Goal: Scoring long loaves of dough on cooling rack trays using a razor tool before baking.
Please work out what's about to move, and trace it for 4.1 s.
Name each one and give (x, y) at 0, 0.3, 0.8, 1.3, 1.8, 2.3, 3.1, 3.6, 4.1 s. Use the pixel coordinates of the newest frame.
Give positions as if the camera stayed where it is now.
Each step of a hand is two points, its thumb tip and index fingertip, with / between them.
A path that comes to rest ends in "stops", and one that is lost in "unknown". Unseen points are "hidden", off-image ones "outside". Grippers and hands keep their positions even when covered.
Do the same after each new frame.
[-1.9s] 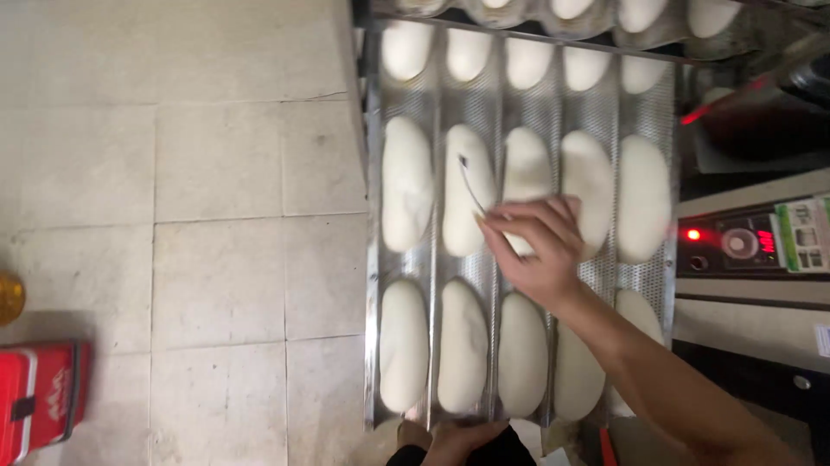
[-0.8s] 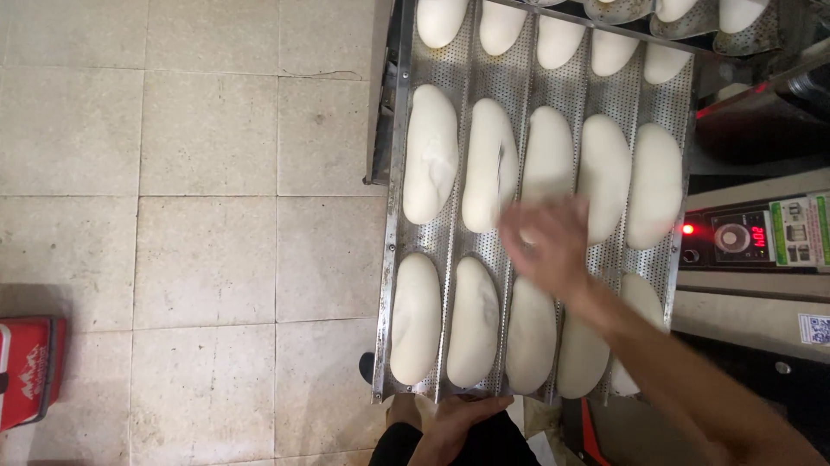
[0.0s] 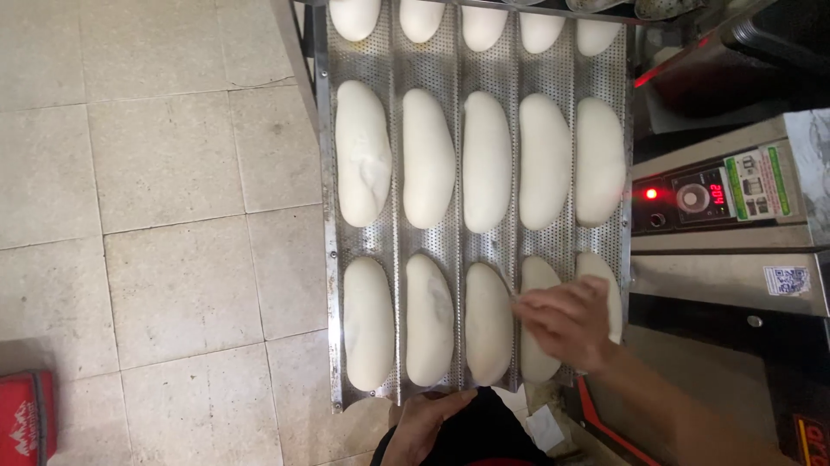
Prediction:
thin curved razor scoring tool: (508, 285) (559, 135) (610, 192) (605, 284) (428, 210) (392, 275) (498, 300) (517, 335) (577, 225)
perforated metal tray of dough loaves: (482, 188) (473, 187) (465, 185) (459, 184) (499, 103) (503, 104) (499, 119) (491, 124) (492, 122)
left hand: (467, 392)/(470, 395) (458, 391)/(457, 394) (441, 388)/(436, 395) (440, 392)/(434, 401) (480, 295)/(480, 285) (469, 297)/(462, 271) (477, 302)/(476, 282) (470, 301)/(465, 283) (466, 301)/(464, 291)
right hand: (521, 299)/(524, 298) (559, 166)/(569, 169) (612, 233)/(620, 233) (609, 295)/(612, 294) (446, 245)/(454, 247) (406, 310)/(407, 309) (507, 322)/(518, 335) (530, 353)/(539, 362) (581, 267)/(590, 272)

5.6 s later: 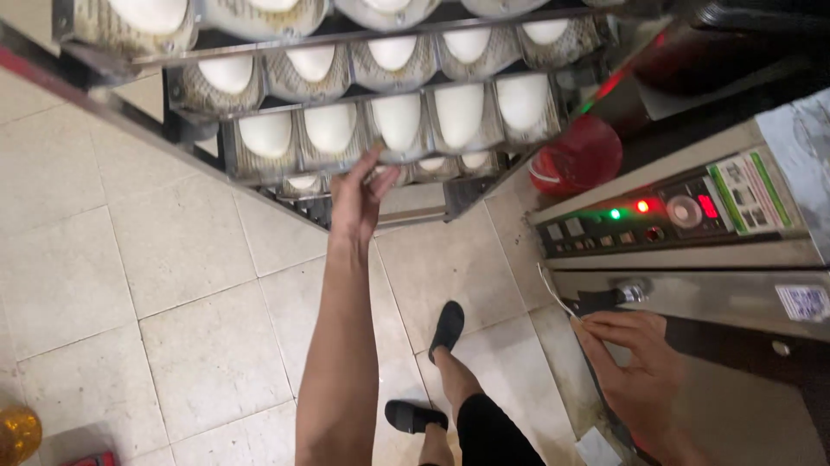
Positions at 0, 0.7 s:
thin curved razor scoring tool: (556, 295) (507, 267)
perforated metal tray of dough loaves: (396, 126) (372, 117)
perforated metal tray of dough loaves: (421, 168) (370, 145)
left hand: (372, 158)/(368, 154) (342, 152)/(356, 151)
right hand: (581, 332)/(592, 325) (532, 289)/(539, 283)

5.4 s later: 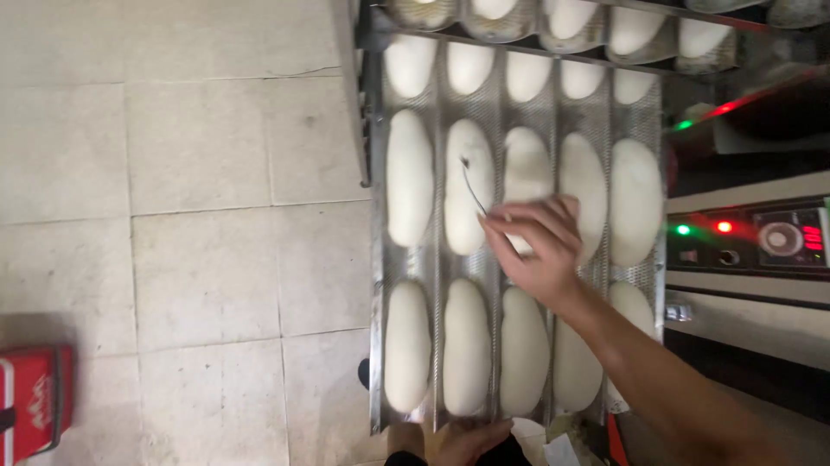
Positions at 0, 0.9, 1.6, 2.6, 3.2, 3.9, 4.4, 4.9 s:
thin curved razor scoring tool: (472, 192) (460, 162) (518, 159) (592, 319) (613, 273) (416, 210) (408, 202) (411, 200)
perforated metal tray of dough loaves: (521, 220) (517, 213) (500, 213) (485, 218) (469, 209) (521, 140) (523, 139) (527, 133)
left hand: (502, 426)/(505, 414) (496, 422)/(490, 398) (476, 417)/(477, 403) (441, 411)/(437, 398) (430, 410)/(423, 388) (480, 311)/(486, 310) (457, 311)/(460, 303) (455, 318)/(454, 301)
right hand: (486, 218)/(493, 221) (468, 192)/(475, 196) (521, 191)/(529, 192) (589, 333)/(598, 332) (616, 320)/(619, 319) (426, 241)/(434, 247) (418, 228)/(423, 230) (415, 232)/(420, 236)

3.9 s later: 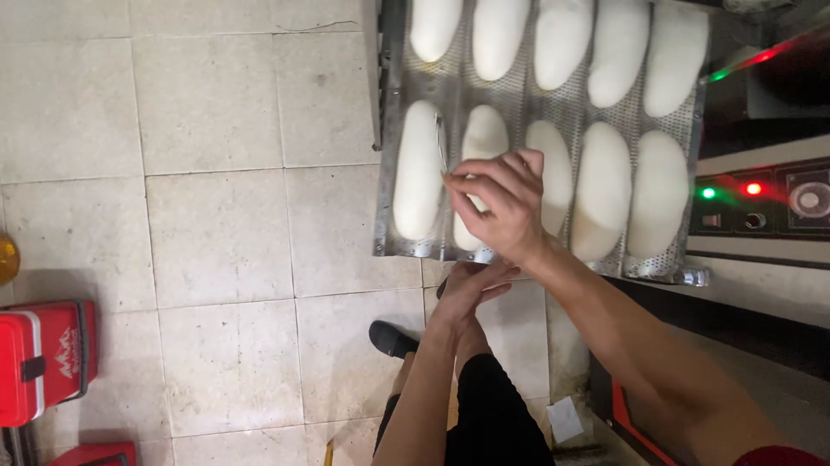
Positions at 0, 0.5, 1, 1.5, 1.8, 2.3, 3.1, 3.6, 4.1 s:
thin curved razor scoring tool: (441, 149) (432, 139) (435, 140) (503, 145) (496, 180) (557, 157) (603, 189) (668, 182) (657, 307)
perforated metal tray of dough loaves: (551, 84) (554, 78) (559, 71) (559, 78) (556, 80) (546, 78) (529, 87) (512, 87) (515, 74)
left hand: (501, 263)/(506, 265) (478, 259)/(481, 255) (476, 267)/(475, 253) (472, 276)/(471, 257) (470, 280)/(471, 259) (478, 293)/(475, 262) (487, 294)/(487, 285) (485, 279)/(489, 286) (494, 267)/(492, 260)
right hand: (450, 182)/(458, 186) (442, 168)/(447, 168) (439, 174)/(444, 177) (505, 177)/(513, 178) (502, 223)/(504, 230) (558, 189)/(565, 190) (602, 234)/(609, 238) (658, 214)/(675, 220) (644, 327)/(657, 322)

